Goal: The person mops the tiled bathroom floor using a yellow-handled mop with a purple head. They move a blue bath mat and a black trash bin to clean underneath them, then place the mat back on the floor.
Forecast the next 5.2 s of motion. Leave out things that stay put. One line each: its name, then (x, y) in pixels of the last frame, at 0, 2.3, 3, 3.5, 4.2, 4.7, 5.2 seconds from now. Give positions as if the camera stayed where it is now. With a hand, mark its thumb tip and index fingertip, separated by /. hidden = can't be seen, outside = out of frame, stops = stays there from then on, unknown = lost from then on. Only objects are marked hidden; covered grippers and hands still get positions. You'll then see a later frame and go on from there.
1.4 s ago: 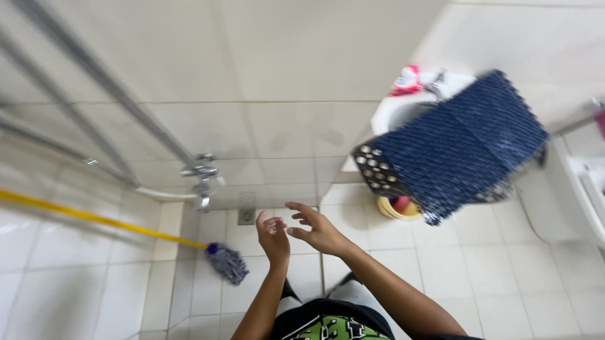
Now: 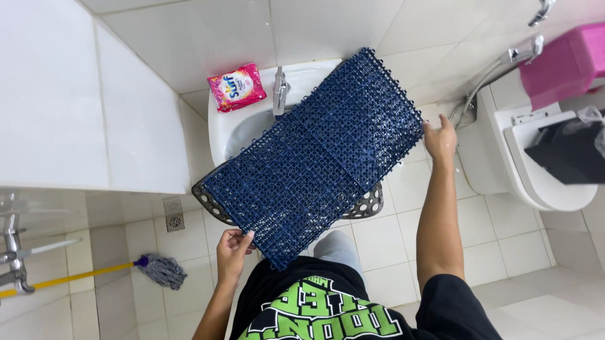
blue plastic grid bath mat: (314, 156) (225, 262) outside outside outside outside outside
yellow-handled mop with purple head: (66, 279) (66, 279) (66, 279) (66, 279) (36, 227) (115, 247) (140, 256)
left hand: (250, 233)/(245, 233) outside outside outside outside outside outside
right hand: (426, 125)/(441, 118) (393, 68)/(386, 86) (128, 286)/(122, 272) (85, 303)/(77, 282) outside (9, 310)/(30, 310) (43, 323)/(62, 325)

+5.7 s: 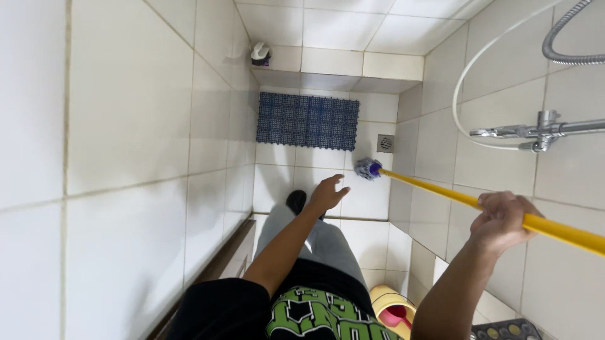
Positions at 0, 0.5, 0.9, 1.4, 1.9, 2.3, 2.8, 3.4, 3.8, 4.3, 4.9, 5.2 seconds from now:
yellow-handled mop with purple head: (463, 198) (455, 181) (457, 185) (469, 217) outside outside outside outside outside outside outside outside
left hand: (350, 188)/(342, 175) (361, 174)/(354, 162) (362, 179)/(355, 168) (362, 195)/(356, 181) (381, 254)/(389, 225) outside outside outside outside outside outside outside
right hand: (510, 199)/(503, 218) (499, 180)/(499, 200) (502, 184)/(502, 203) (513, 219)/(510, 241) outside outside outside outside outside outside outside outside

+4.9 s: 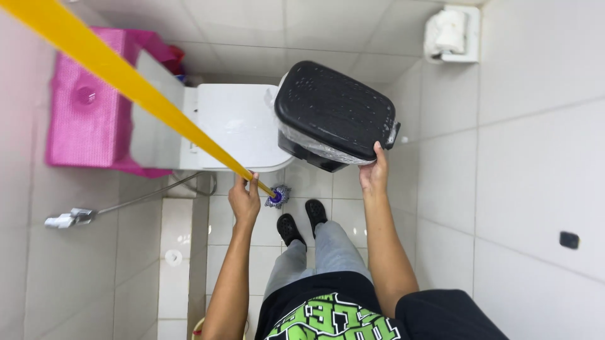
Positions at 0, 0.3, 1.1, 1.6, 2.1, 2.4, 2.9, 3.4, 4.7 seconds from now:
yellow-handled mop with purple head: (194, 135) (244, 145) (296, 123) (291, 127) (290, 86) (299, 15) outside outside (184, 134)
black trash bin with lid: (334, 115) (369, 119) (373, 112) (375, 108) (377, 100) (377, 100) (377, 100) (377, 100) hidden
left hand: (256, 173)/(254, 177) (279, 167)/(276, 168) (290, 141)/(289, 141) (285, 142)/(284, 143) (296, 121)/(297, 120) (300, 68)/(300, 70) (225, 14)/(227, 23) (177, 27)/(161, 20) (277, 295)/(280, 290)
right hand: (378, 144)/(371, 137) (405, 156)/(398, 152) (378, 138)/(375, 139) (367, 138)/(362, 144) (360, 161)/(362, 166) (353, 174)/(360, 171) (244, 50)/(252, 16) (149, 12)/outside (256, 272)/(248, 267)

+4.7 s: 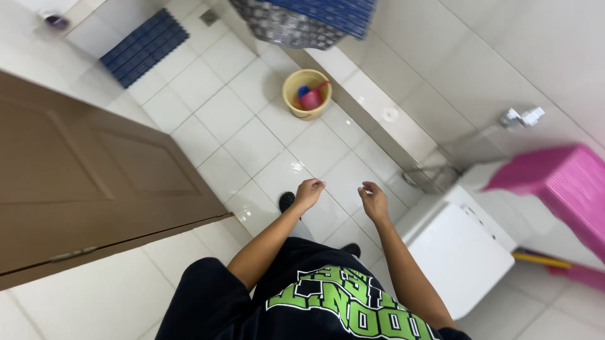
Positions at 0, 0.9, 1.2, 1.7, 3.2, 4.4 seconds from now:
blue plastic grid bath mat: (326, 11) (326, 11) outside outside (106, 13) (106, 13)
left hand: (325, 183)/(323, 185) (209, 1)/outside outside outside (116, 62)/(108, 67) (108, 63)/(106, 69)
right hand: (359, 187)/(365, 182) (355, 31)/(367, 7) (370, 6)/outside outside (180, 16)/(181, 11) (162, 24)/(165, 21)

